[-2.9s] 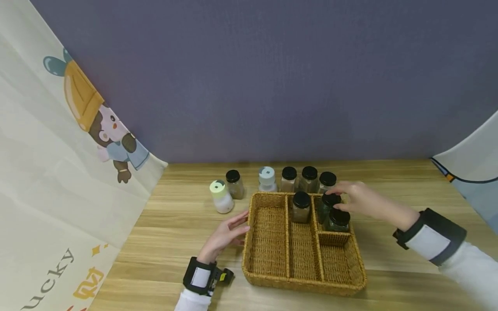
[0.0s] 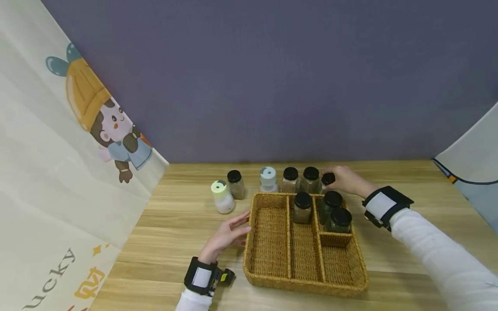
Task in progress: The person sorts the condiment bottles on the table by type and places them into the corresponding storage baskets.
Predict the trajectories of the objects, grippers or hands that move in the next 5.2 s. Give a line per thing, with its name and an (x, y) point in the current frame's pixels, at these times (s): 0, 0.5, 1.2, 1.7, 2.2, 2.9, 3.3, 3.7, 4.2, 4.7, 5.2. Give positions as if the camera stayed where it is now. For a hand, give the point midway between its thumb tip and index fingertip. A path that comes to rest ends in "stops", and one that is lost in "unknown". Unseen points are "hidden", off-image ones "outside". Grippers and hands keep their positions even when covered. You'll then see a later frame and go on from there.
black-lidded glass jar of pale powder: (328, 183) (332, 182) (342, 170) (346, 174) (349, 183) (347, 200) (346, 212) (344, 226) (345, 237) (346, 241) (344, 243)
right hand: (326, 181) (332, 178) (343, 161) (347, 165) (349, 174) (349, 192) (348, 205) (346, 219) (346, 232) (348, 237) (345, 241)

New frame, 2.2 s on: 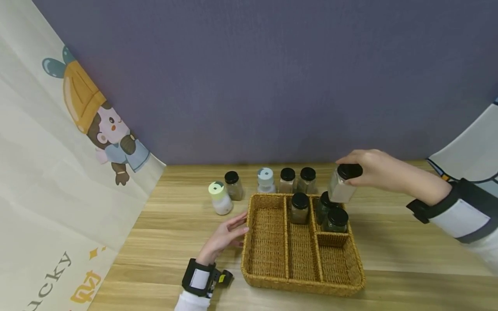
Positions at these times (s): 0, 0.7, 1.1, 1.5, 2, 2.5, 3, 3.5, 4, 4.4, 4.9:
black-lidded glass jar of pale powder: (345, 183) (343, 200) (342, 212) (340, 225) (341, 236) (343, 240) (340, 243) (339, 246) (337, 248) stops
right hand: (345, 174) (345, 192) (344, 205) (342, 219) (343, 232) (345, 236) (342, 240) (339, 244) (337, 247) stops

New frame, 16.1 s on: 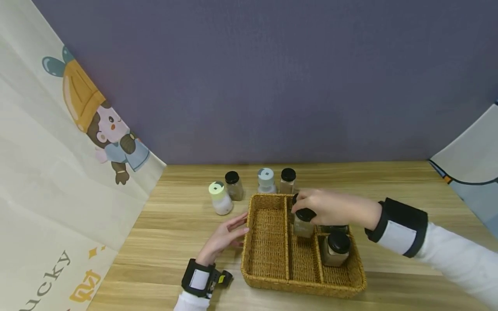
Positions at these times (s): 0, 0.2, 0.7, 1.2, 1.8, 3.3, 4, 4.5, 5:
right hand: (305, 221) (305, 223) (305, 226) (304, 228) (302, 228) (302, 228) (300, 222) (297, 208) (296, 191)

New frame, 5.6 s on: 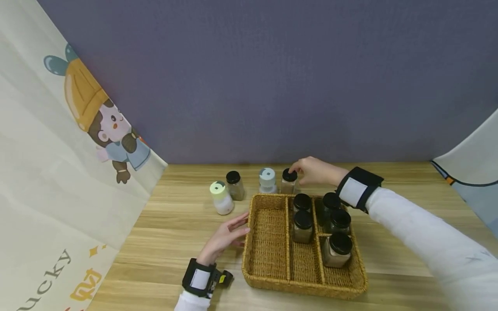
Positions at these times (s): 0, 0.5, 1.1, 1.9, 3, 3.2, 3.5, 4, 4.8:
black-lidded glass jar of pinkish-beige powder: (289, 181) (289, 181) (284, 191) (288, 182) (290, 179) (293, 179) (298, 171) (304, 161) (303, 176)
right hand: (296, 179) (292, 176) (287, 183) (287, 178) (289, 177) (292, 174) (296, 167) (301, 157) (305, 170)

